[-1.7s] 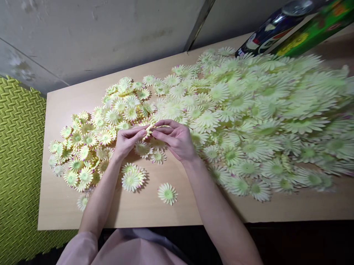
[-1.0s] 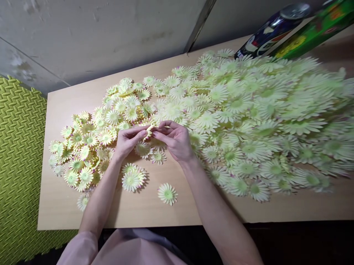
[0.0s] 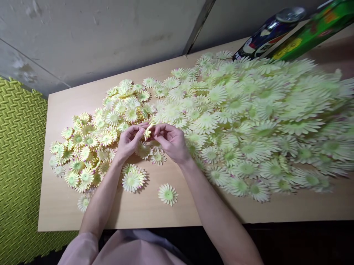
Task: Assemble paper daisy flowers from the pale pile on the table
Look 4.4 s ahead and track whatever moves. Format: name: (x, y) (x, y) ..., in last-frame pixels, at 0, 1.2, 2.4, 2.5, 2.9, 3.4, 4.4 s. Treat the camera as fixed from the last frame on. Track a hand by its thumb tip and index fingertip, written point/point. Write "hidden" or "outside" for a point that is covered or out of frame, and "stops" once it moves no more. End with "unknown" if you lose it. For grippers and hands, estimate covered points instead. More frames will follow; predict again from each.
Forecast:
stack of pale daisy petal layers: (149, 130) (148, 128) (147, 129) (147, 130) (147, 130) (148, 132) (157, 124)
left hand: (146, 130)/(146, 133) (148, 133)/(145, 134) (147, 133)/(145, 137) (145, 132)/(145, 137) (151, 138)/(144, 138) (144, 130)/(140, 138) (145, 132)/(146, 127)
right hand: (151, 135)/(155, 136) (150, 135)/(150, 132) (149, 137)/(150, 134) (149, 137)/(151, 133) (149, 137)/(149, 134) (151, 134)/(151, 133) (166, 124)/(165, 121)

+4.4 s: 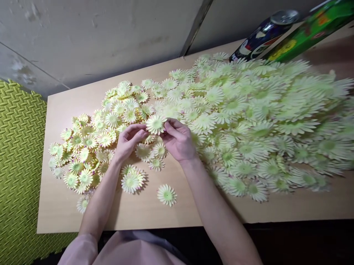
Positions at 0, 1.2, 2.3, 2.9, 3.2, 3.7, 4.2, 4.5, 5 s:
stack of pale daisy petal layers: (155, 125) (146, 131) (149, 130) stops
left hand: (143, 133)/(144, 129) (147, 139)/(142, 129) stops
right hand: (164, 125)/(163, 122) (150, 135)/(149, 131) (155, 130)/(155, 128) (152, 133)/(155, 127) (153, 132)/(152, 129) (151, 135)/(151, 130) stops

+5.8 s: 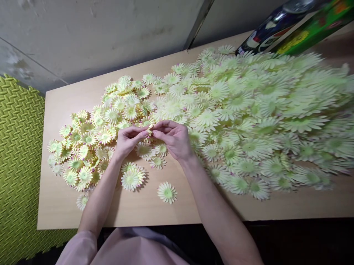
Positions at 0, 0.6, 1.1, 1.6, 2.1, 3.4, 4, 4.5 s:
stack of pale daisy petal layers: (150, 129) (147, 130) (146, 129) (147, 130) (149, 130) (136, 127) (149, 130) (146, 131)
left hand: (148, 134)/(147, 130) (144, 130)/(142, 132) (141, 127)/(138, 129) unknown
right hand: (152, 133)/(155, 128) (152, 132)/(154, 130) (153, 133)/(157, 131) (174, 122)/(179, 121) (152, 130)/(155, 129) (165, 126)/(171, 124) (153, 130)/(156, 129) (152, 129)/(156, 128)

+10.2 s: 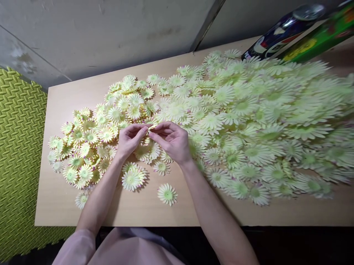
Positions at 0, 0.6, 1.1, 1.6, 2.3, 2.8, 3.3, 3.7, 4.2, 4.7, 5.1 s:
stack of pale daisy petal layers: (151, 130) (152, 130) (144, 126) (149, 127) (151, 130) (154, 129) (154, 129) (152, 130) (150, 132) (155, 130) (155, 131)
pale paper daisy layer: hidden hidden (155, 130) (163, 127) hidden hidden hidden hidden hidden hidden hidden
left hand: (148, 129)/(149, 129) (149, 129)/(150, 130) (139, 123)/(137, 127) (147, 131)/(140, 128) (148, 129)/(152, 130) (152, 132)/(150, 132) (151, 132)/(148, 134) (151, 133)/(148, 134) (145, 133)/(145, 134) (152, 134)/(148, 133) (152, 132)/(151, 135)
right hand: (149, 137)/(155, 131) (152, 135)/(157, 131) (157, 135)/(164, 132) (169, 129)/(175, 127) (153, 134)/(157, 130) (154, 134)/(157, 130) (153, 135)/(155, 131) (150, 136)/(152, 133) (150, 138)/(151, 135) (156, 135)/(158, 132) (155, 134)/(157, 132)

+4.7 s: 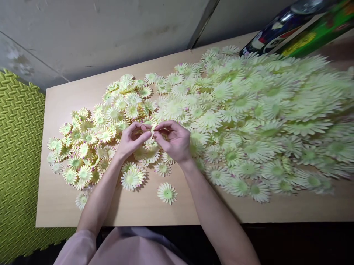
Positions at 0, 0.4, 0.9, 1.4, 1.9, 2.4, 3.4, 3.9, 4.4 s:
left hand: (151, 133)/(147, 133) (150, 131)/(149, 134) (144, 129)/(142, 129) (147, 131)/(140, 131) (152, 143)/(146, 131) (144, 130)/(148, 123) (151, 138)/(152, 127) (150, 137)/(152, 125) (146, 131)/(149, 124)
right hand: (154, 135)/(156, 131) (154, 134)/(155, 131) (184, 121)/(185, 119) (161, 126)/(165, 123) (151, 135)/(154, 131) (156, 128)/(157, 123) (156, 131)/(154, 136) (156, 130)/(152, 132) (154, 130)/(150, 133)

